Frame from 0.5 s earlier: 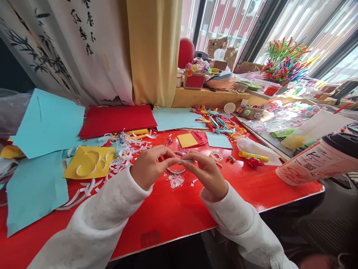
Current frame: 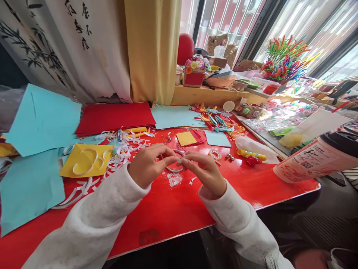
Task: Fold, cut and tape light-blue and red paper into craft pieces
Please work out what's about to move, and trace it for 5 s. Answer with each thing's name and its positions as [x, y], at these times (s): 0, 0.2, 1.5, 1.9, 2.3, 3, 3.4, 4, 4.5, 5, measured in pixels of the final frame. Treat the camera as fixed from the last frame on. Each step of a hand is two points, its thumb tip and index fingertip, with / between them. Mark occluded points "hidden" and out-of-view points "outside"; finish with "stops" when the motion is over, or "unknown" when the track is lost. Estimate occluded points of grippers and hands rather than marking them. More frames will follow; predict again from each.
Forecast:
light-blue folded paper spear: [180, 160] [181, 161] [178, 156] [179, 157] [177, 157] [175, 154] [175, 158] [170, 148] [181, 150] [191, 147]
left hand: [178, 157]/[176, 161] [175, 154]/[175, 157] [175, 160]/[177, 156] [175, 157]/[178, 155] [174, 156]/[176, 154] [155, 146]/[156, 140] [171, 153]/[171, 154] [160, 141]/[162, 142] [172, 152]/[172, 153] [177, 159]/[173, 150]
right hand: [184, 163]/[178, 166] [180, 166]/[175, 168] [181, 162]/[176, 164] [183, 161]/[176, 163] [182, 161]/[175, 161] [181, 161]/[171, 157] [175, 166]/[170, 165] [180, 158]/[181, 144] [177, 156]/[175, 163] [187, 148]/[185, 155]

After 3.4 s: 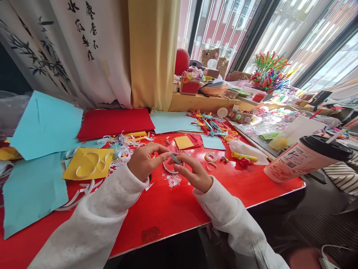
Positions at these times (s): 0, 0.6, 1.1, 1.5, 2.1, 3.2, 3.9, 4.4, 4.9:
light-blue folded paper spear: [175, 158] [170, 149] [180, 151] [189, 149] [190, 149] [192, 141] stops
left hand: [171, 154]/[171, 155] [162, 142]/[163, 144] [172, 153]/[172, 153] [177, 159]/[172, 151] [173, 157]/[174, 148] [174, 162]/[175, 163] [174, 161]/[176, 157] [175, 161]/[178, 159] [174, 161]/[181, 148]
right hand: [175, 165]/[170, 165] [179, 158]/[180, 146] [176, 156]/[174, 163] [185, 150]/[183, 156] [183, 151]/[181, 158] [181, 155]/[177, 152] [178, 160]/[177, 152] stops

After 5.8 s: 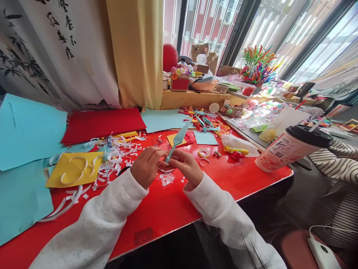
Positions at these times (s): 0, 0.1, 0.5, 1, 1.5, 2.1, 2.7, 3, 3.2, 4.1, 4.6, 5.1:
light-blue folded paper spear: [180, 137] [179, 137] [179, 139] [176, 135] [172, 137] [175, 138] [146, 128] [155, 133] [153, 134] [158, 134] [164, 136] [181, 148]
left hand: [163, 160]/[168, 156] [163, 159]/[168, 156] [163, 160]/[168, 158] [166, 162]/[168, 158] [169, 167]/[167, 154] [171, 167]/[169, 157] [161, 153]/[155, 152] [164, 155]/[164, 155] [163, 156]/[165, 158] [164, 161]/[165, 160] [162, 162]/[163, 162] [162, 163]/[166, 160]
right hand: [169, 160]/[166, 156] [168, 160]/[166, 156] [168, 162]/[166, 156] [169, 160]/[163, 158] [167, 162]/[162, 163] [167, 164]/[161, 164] [167, 162]/[161, 156] [166, 161]/[163, 161] [167, 162]/[163, 163] [167, 160]/[164, 160] [166, 164]/[161, 163] [166, 164]/[164, 164]

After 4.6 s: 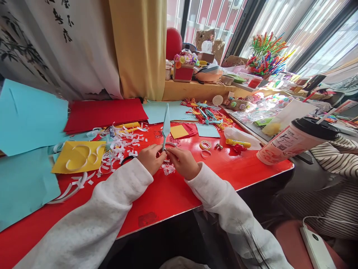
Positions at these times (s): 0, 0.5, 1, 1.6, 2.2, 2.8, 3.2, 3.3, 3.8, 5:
light-blue folded paper spear: [166, 126] [183, 139] [175, 134] [172, 132] [238, 98] hidden hidden hidden hidden hidden
light-blue square paper sheet: [208, 131] [208, 131] [208, 131] [208, 131] [208, 131] [203, 128] [203, 127] [203, 125] [215, 108] [171, 142]
left hand: [164, 152]/[165, 152] [164, 153]/[168, 151] [165, 156]/[165, 154] [166, 155]/[162, 160] [171, 155]/[176, 146] [172, 159]/[176, 152] [171, 159]/[175, 152] [171, 159]/[175, 153] [171, 154]/[172, 146] [164, 143]/[162, 136]
right hand: [169, 153]/[164, 153] [169, 154]/[166, 154] [168, 156]/[165, 157] [169, 156]/[166, 157] [244, 119]/[243, 114] [200, 137]/[204, 128] [205, 129]/[206, 129] [205, 128]/[205, 129] [223, 103]/[217, 106] [173, 132]/[173, 143]

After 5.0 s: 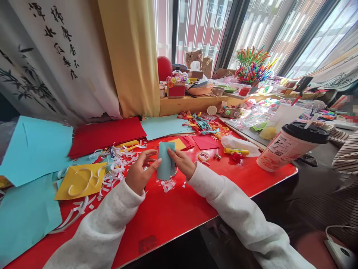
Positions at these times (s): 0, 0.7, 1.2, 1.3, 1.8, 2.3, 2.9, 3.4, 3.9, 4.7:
light-blue square paper sheet: [166, 161] [162, 169] [163, 172] [162, 172] [163, 176] [162, 176] [168, 183] [176, 153] [159, 164] [155, 167]
left hand: [160, 162]/[159, 154] [158, 160]/[155, 164] [160, 161]/[158, 163] [160, 161]/[157, 165] [158, 160]/[158, 166] [161, 162]/[160, 165] [166, 169]/[161, 174] [167, 172]/[165, 183] [166, 171]/[161, 153] [151, 160]/[150, 155]
right hand: [168, 150]/[170, 160] [162, 162]/[161, 161] [164, 159]/[169, 164] [164, 158]/[170, 162] [165, 157]/[168, 161] [166, 156]/[168, 161] [161, 164]/[162, 160] [185, 137]/[187, 140] [160, 158]/[159, 148] [163, 158]/[160, 145]

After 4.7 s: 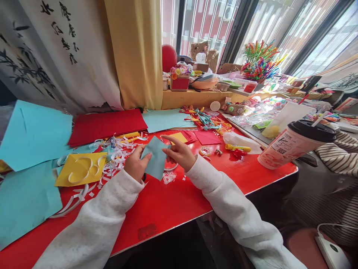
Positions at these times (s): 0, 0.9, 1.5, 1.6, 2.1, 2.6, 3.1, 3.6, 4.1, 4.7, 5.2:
light-blue square paper sheet: [156, 158] [162, 169] [166, 171] [164, 173] [159, 170] [162, 178] [172, 160] [186, 139] [159, 172] [187, 147] [165, 172]
left hand: [152, 152]/[151, 146] [159, 155]/[161, 151] [162, 156]/[164, 152] [162, 156]/[163, 154] [159, 153]/[156, 154] [162, 158]/[160, 162] [167, 162]/[162, 167] [160, 156]/[156, 161] [160, 155]/[158, 158] [165, 161]/[167, 161] unknown
right hand: [165, 150]/[162, 137] [170, 149]/[166, 149] [167, 152]/[164, 150] [166, 153]/[163, 151] [165, 154]/[165, 157] [159, 154]/[162, 156] [171, 140]/[172, 142] [189, 125]/[189, 129] [157, 151]/[163, 153] [187, 128]/[189, 133] [159, 151]/[165, 155]

